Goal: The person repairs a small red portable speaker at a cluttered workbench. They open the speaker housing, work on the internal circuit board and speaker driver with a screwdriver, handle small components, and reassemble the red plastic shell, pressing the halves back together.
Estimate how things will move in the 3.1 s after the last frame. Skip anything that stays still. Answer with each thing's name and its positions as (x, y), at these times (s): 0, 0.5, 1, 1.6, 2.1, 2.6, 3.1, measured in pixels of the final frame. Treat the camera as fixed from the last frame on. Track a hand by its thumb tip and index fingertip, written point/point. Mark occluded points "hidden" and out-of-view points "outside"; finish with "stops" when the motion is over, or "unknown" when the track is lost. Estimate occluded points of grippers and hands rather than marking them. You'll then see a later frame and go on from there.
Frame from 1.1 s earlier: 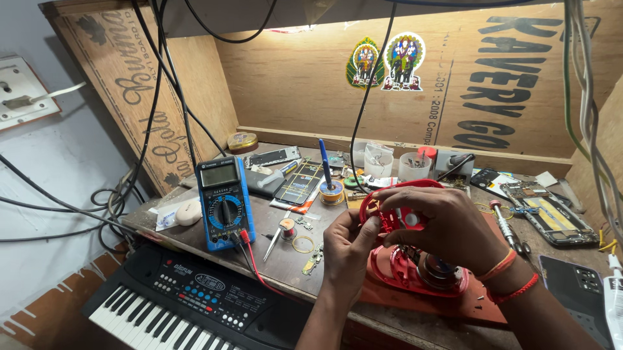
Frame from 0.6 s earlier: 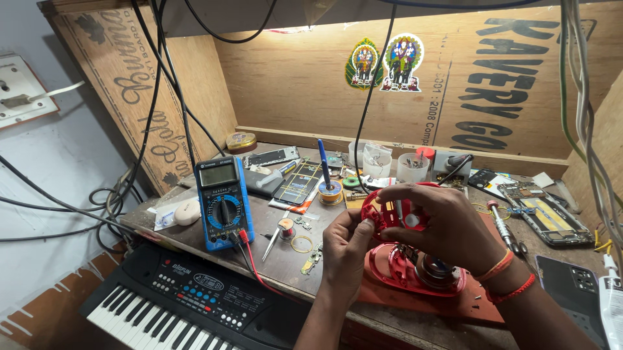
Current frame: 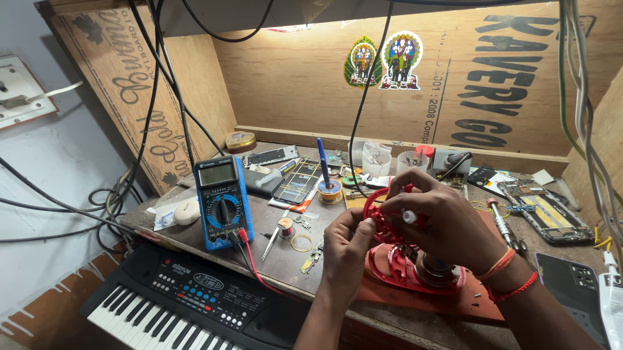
red speaker shell half with circuit board: (401, 213) (403, 214) (406, 209) (406, 207) (406, 208) (411, 214) (415, 218)
small screwdriver with white cap: (406, 217) (426, 203) (528, 160) (523, 169) (485, 175) (478, 176) (502, 194)
left hand: (372, 218)/(382, 213) (371, 217)/(381, 215) (366, 216)/(375, 211) (363, 216)/(373, 211) (358, 218)/(365, 211) (363, 220)/(374, 216) (369, 221)/(379, 219)
right hand: (393, 226)/(381, 211) (423, 204)/(413, 195) (495, 146)/(496, 150) (501, 173)/(505, 159) (484, 176)/(467, 160) (473, 176)/(464, 164) (450, 180)/(459, 159)

